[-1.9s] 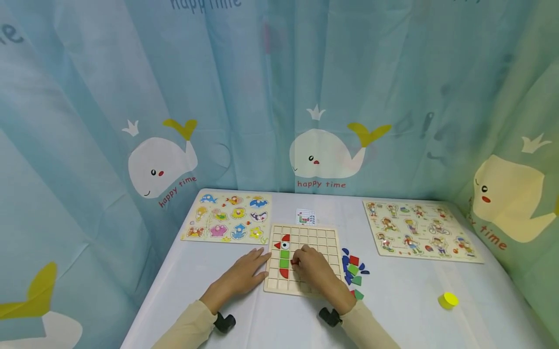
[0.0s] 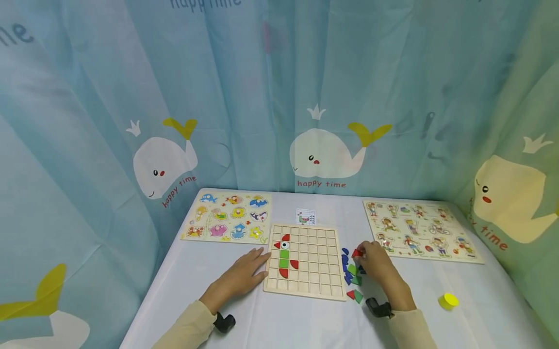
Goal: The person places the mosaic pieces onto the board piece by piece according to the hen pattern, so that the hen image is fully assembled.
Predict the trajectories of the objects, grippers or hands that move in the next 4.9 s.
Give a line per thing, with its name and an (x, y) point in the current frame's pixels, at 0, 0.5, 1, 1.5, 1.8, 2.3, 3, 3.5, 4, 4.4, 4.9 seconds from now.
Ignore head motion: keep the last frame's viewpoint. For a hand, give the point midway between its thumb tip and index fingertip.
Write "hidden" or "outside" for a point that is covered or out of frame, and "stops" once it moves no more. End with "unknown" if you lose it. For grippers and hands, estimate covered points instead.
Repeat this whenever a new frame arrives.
red square tile: (357, 254) (322, 258) (304, 264) stops
green quarter-circle tile: (359, 296) hidden hidden hidden hidden hidden (358, 295) (362, 299) (366, 303) (370, 306) (374, 300)
red triangle tile: (351, 295) (351, 295) (351, 295) (351, 295) (351, 295) (351, 295) (351, 295) (361, 293) stops
right hand: (367, 256) (333, 261) (314, 265) (314, 269) (314, 269) (347, 276) (363, 299) (371, 298) (372, 291) (381, 296) (383, 301)

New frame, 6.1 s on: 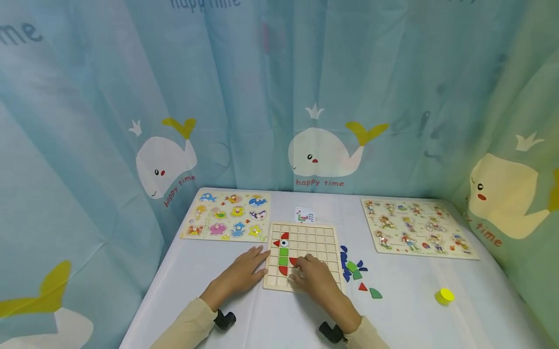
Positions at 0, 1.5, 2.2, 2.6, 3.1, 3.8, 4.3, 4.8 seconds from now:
red quarter-circle tile: (283, 270) (281, 270) (319, 260) (313, 262) stops
right hand: (304, 274) (291, 272) (328, 260) (326, 260) (323, 264) stops

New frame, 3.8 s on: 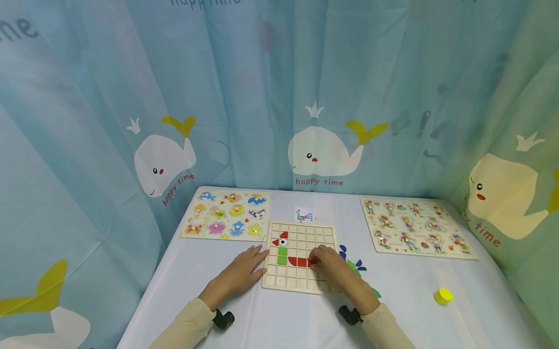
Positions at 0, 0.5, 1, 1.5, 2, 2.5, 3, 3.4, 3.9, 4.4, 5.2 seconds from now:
green quarter-circle tile: (376, 293) (376, 293) (376, 293) (376, 290) (376, 288) (375, 282) (375, 284) (379, 285) (376, 284) (358, 270) (281, 269)
right hand: (321, 265) (322, 266) (322, 267) (354, 267) (382, 291) (381, 283) (383, 284) (383, 286) (383, 287) (365, 273) (289, 273)

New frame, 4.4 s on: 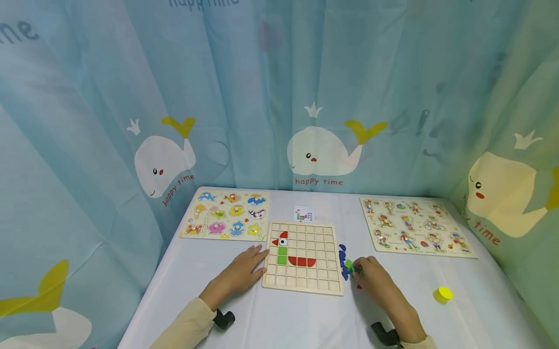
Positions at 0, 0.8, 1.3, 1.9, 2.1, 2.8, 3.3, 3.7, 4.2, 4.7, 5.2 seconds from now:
green quarter-circle tile: (357, 269) (281, 268) stops
light green square tile: (349, 264) (349, 264) (349, 264) (349, 264) (349, 264) (352, 261) (350, 256) (350, 258) (331, 255) (296, 268) (292, 270)
right hand: (365, 272) (289, 272) (290, 271) (292, 270) (300, 271) (359, 262) (360, 259) (360, 261) (341, 257) (306, 270) (302, 272)

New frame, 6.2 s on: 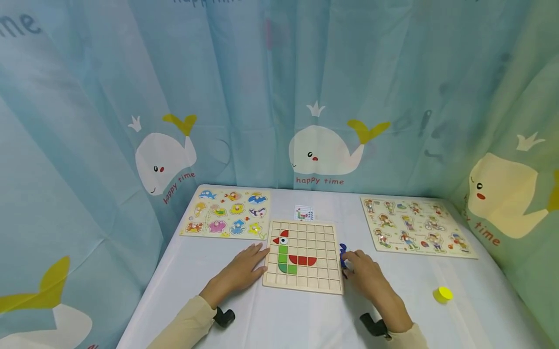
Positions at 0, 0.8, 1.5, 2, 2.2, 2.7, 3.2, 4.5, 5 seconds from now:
green quarter-circle tile: hidden (358, 274) (362, 275) (362, 272) (357, 269) (311, 269) (302, 268) stops
right hand: (354, 267) (367, 277) (369, 277) (370, 276) (363, 273) (319, 273) (311, 274) (340, 277) (373, 292)

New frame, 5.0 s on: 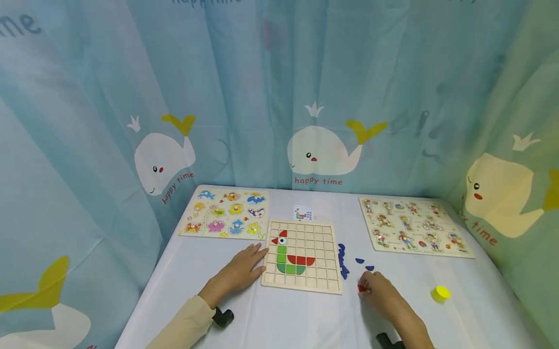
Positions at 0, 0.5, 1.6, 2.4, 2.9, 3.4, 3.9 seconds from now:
red triangle tile: (362, 288) (356, 283) (313, 280) (290, 280) stops
right hand: (371, 291) (368, 283) (323, 279) (300, 281) (300, 283) (301, 278) (334, 248)

